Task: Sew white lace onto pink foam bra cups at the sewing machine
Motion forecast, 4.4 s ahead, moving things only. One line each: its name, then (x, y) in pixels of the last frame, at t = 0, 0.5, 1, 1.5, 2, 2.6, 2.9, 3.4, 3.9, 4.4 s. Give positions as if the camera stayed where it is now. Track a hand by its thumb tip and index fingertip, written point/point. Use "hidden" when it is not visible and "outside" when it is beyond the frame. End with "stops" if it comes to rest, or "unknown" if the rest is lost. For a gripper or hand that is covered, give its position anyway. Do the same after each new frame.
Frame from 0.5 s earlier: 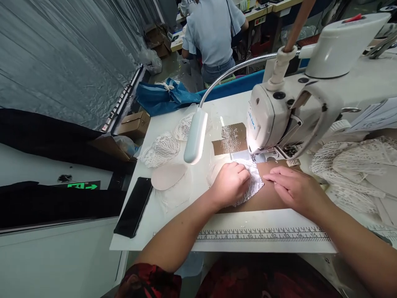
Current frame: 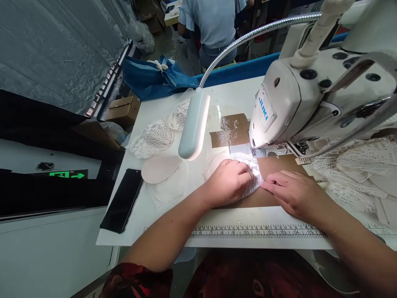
pink foam bra cup with white lace: (236, 174) (235, 174) (235, 176) (234, 175) (229, 159) (228, 152) (227, 151) (237, 177) (238, 176) (237, 170)
left hand: (250, 181)/(252, 180) (249, 186)/(258, 180) (248, 180)/(256, 169) (242, 179)/(253, 165) (241, 163)/(250, 154) (238, 163)/(250, 155) (237, 161)/(250, 153) (238, 169)/(231, 169) (245, 174)/(253, 165) (247, 172)/(254, 161)
right hand: (276, 188)/(263, 189) (276, 186)/(264, 188) (275, 184)/(262, 185) (272, 181)/(261, 183) (269, 171)/(255, 164) (272, 170)/(253, 160) (272, 171)/(254, 161) (273, 172)/(257, 164) (271, 171)/(255, 166) (267, 168)/(254, 161)

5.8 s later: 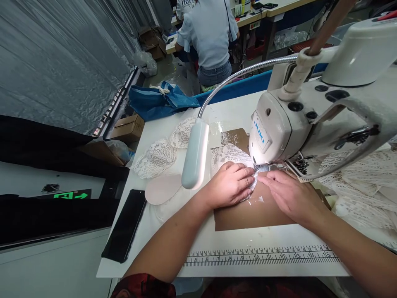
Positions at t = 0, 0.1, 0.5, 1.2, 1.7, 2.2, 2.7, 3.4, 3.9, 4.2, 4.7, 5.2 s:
left hand: (254, 191)/(256, 180) (253, 191)/(258, 183) (251, 189)/(258, 182) (254, 188)/(253, 183) (257, 193)/(259, 179) (255, 187)/(254, 178) (255, 185)/(248, 184) (254, 178)/(248, 181) (256, 182)/(251, 180) (261, 190)/(252, 181) (259, 187)/(252, 177) (258, 182)/(252, 172)

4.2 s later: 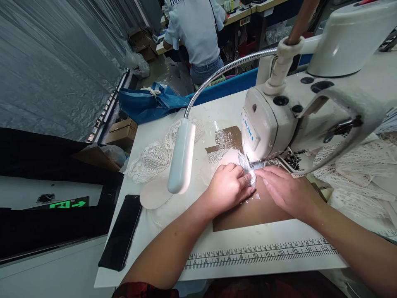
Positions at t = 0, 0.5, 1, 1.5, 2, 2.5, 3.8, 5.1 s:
pink foam bra cup with white lace: (233, 166) (231, 165) (230, 163) (228, 159) (216, 160) (211, 152) stops
pink foam bra cup with white lace: (158, 198) (158, 198) (158, 198) (158, 198) (158, 198) (178, 216) (259, 213) (237, 195)
left hand: (257, 188)/(248, 179) (254, 185)/(248, 175) (253, 180)/(247, 170) (244, 169)/(239, 156) (229, 164)/(218, 149) (186, 215)/(190, 209) (258, 194)/(257, 188) (254, 194)/(251, 180)

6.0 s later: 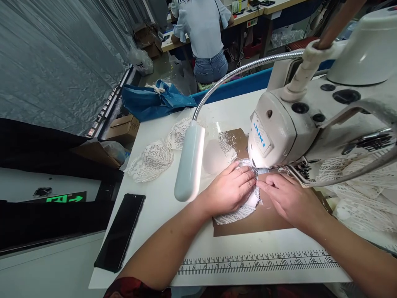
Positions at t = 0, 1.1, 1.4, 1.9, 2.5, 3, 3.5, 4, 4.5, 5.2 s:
pink foam bra cup with white lace: (238, 195) (239, 185) (236, 180) (236, 177) (236, 177) (235, 175) stops
left hand: (252, 191)/(258, 182) (249, 185)/(255, 174) (247, 180)/(249, 171) (251, 194)/(245, 189) (250, 195)/(252, 184) (250, 196)/(254, 178) (249, 196)/(255, 186) (249, 199)/(256, 193) (251, 200)/(257, 194) (249, 188)/(255, 176)
right hand: (274, 188)/(258, 183) (272, 186)/(255, 178) (270, 185)/(253, 177) (274, 185)/(259, 178) (278, 191)/(257, 183) (277, 187)/(257, 179) (277, 197)/(257, 192) (279, 199)/(261, 201) (279, 200)/(259, 199) (280, 198)/(260, 197)

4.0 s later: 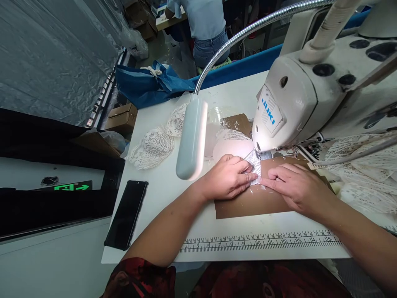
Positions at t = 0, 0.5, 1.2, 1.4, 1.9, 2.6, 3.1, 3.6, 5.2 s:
pink foam bra cup with white lace: (236, 159) (237, 160) (237, 158) (236, 156) (233, 152) (230, 159) (238, 174) (240, 173) (231, 154)
left hand: (251, 184)/(258, 178) (253, 185)/(259, 179) (251, 173)/(258, 161) (251, 172)/(258, 163) (249, 169)/(256, 160) (254, 176)/(245, 160) (259, 188)/(256, 180) (261, 181)/(260, 167) (243, 163)/(242, 153)
right hand: (282, 183)/(263, 186) (282, 185)/(260, 184) (282, 183)/(262, 183) (285, 179)/(262, 174) (285, 173)/(260, 163) (287, 172)/(266, 163) (282, 181)/(268, 179) (278, 185)/(266, 185) (316, 195)/(299, 188)

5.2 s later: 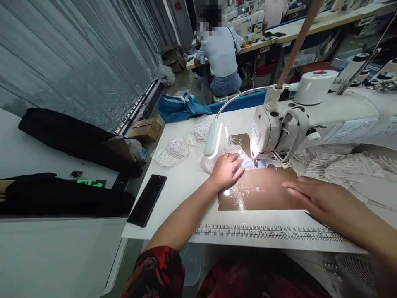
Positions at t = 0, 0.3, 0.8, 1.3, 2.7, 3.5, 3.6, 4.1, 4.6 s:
pink foam bra cup with white lace: (209, 162) (209, 162) (209, 162) (209, 162) (209, 162) (209, 162) (209, 162) (209, 162) (226, 172)
pink foam bra cup with white lace: (234, 161) (243, 188) (249, 204) (247, 212) (260, 221) (261, 220) (261, 219) (262, 222) (258, 218)
small dark thread snips: (334, 216) (334, 216) (306, 204) (281, 194) (257, 186) (267, 191) (266, 191) (260, 190) hidden
left hand: (243, 168)/(243, 161) (253, 206)/(257, 206) (251, 189)/(250, 168) (253, 193)/(253, 191) (246, 194)/(252, 179) (259, 195)/(256, 196) (259, 196)/(256, 197) (262, 196)/(258, 200) (231, 170)/(230, 158)
right hand: (292, 191)/(283, 188) (324, 224)/(309, 212) (335, 224)/(319, 215) (277, 195)/(263, 186) (253, 193)/(257, 194) (266, 192)/(260, 188) (263, 194)/(259, 190) (259, 191)/(257, 193) (263, 212)/(254, 212)

